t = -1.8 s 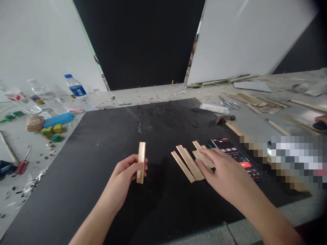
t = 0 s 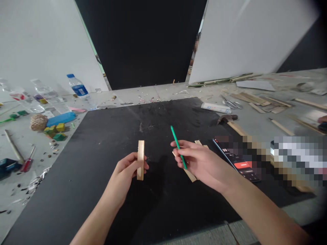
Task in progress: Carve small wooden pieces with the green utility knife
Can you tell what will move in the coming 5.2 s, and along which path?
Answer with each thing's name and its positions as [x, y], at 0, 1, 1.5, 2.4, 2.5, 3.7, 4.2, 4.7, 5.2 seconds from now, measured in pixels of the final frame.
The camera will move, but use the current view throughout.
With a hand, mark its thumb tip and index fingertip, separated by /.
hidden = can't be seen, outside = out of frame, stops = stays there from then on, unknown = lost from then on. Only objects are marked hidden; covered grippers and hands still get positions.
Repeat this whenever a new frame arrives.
small wooden strip: [141, 161] [141, 160] [141, 160] [139, 158] [139, 158] [139, 154] [139, 154] [142, 155] [141, 157]
green utility knife: [178, 147] [162, 139] [162, 141] [159, 138] [160, 139] [159, 142] [153, 154] stops
left hand: [144, 159]/[147, 161] [144, 159]/[147, 160] [145, 158]/[147, 160] [143, 158]/[145, 158] [143, 158]/[145, 158] [141, 153]/[145, 162] [139, 155]/[141, 166] [144, 154]/[142, 171] [149, 157]/[138, 172]
right hand: [177, 149]/[172, 147] [161, 148]/[158, 144] [162, 145]/[158, 145] [162, 144]/[161, 148] [163, 145]/[163, 149] [163, 148]/[161, 152] [157, 159]/[159, 161] [156, 161]/[165, 167] [155, 160]/[164, 166]

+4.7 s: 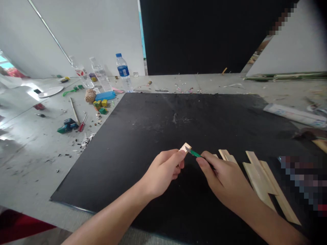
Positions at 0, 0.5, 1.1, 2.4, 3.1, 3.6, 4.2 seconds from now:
green utility knife: [196, 155] [196, 155] [191, 152] [201, 146] [195, 155] stops
left hand: [187, 150]/[181, 167] [192, 155]/[174, 167] [180, 149]/[176, 163] [183, 148]/[179, 170] [181, 148]/[175, 168] stops
right hand: [197, 161]/[204, 172] [195, 160]/[202, 170] [192, 157]/[202, 165] [202, 152]/[208, 161] [195, 161]/[203, 171] [192, 159]/[201, 168] [193, 159]/[202, 165]

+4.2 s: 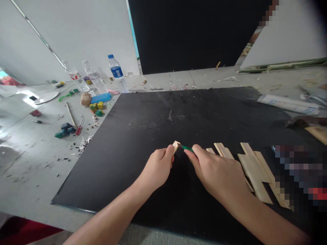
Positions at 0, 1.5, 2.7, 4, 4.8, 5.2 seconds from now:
green utility knife: [188, 149] [187, 148] [188, 149] [189, 150] [194, 143] [187, 152]
right hand: [187, 154]/[198, 159] [186, 153]/[197, 159] [187, 153]/[196, 159] [188, 155]/[198, 160] [192, 147]/[200, 156] [187, 157]/[196, 162]

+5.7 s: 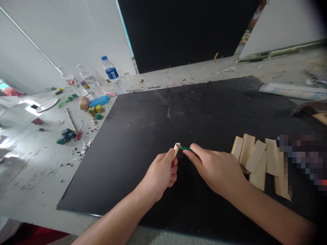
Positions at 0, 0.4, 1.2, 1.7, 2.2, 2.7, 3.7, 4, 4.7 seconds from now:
small wooden strip: [176, 151] [172, 146] [176, 148] [176, 148] [177, 149] [177, 149] [179, 152] [178, 152] [175, 149]
green utility knife: [186, 149] [194, 140] [187, 148] [187, 145] [188, 148] [187, 148] [189, 148] [188, 148] [191, 144]
right hand: [185, 152]/[195, 157] [194, 145]/[205, 154] [186, 152]/[196, 158] [190, 146]/[197, 151] [187, 152]/[196, 159] [185, 150]/[194, 157] [189, 153]/[198, 159] [188, 151]/[195, 158] [190, 148]/[199, 156]

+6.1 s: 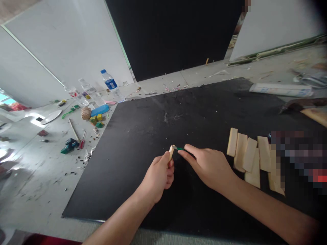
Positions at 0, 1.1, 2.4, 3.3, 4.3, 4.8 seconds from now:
green utility knife: [181, 149] [186, 151] [182, 150] [187, 144] [183, 150] [181, 150]
right hand: [180, 151]/[187, 157] [180, 153]/[195, 162] [183, 153]/[189, 159] [187, 148]/[193, 154] [183, 153]/[189, 160] [182, 154]/[189, 157]

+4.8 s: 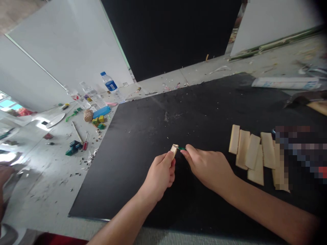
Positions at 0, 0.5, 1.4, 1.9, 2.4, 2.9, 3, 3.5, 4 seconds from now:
small wooden strip: [174, 151] [172, 153] [171, 153] [171, 155] [173, 150] [171, 151] [162, 149] [172, 141] [176, 147]
green utility knife: [182, 149] [180, 150] [179, 150] [178, 151] [180, 149] [178, 150] [178, 150] [200, 128] hidden
left hand: [172, 150]/[173, 164] [171, 152]/[172, 164] [170, 152]/[171, 163] [171, 152]/[173, 164] [171, 151]/[172, 163] [168, 152]/[169, 165] [161, 149]/[164, 163] [173, 141]/[178, 147] [176, 147]/[182, 153]
right hand: [183, 152]/[191, 156] [182, 153]/[190, 157] [181, 151]/[190, 156] [181, 152]/[189, 156] [182, 151]/[190, 156] [180, 152]/[190, 158] [181, 152]/[190, 158] [199, 130]/[199, 142] unknown

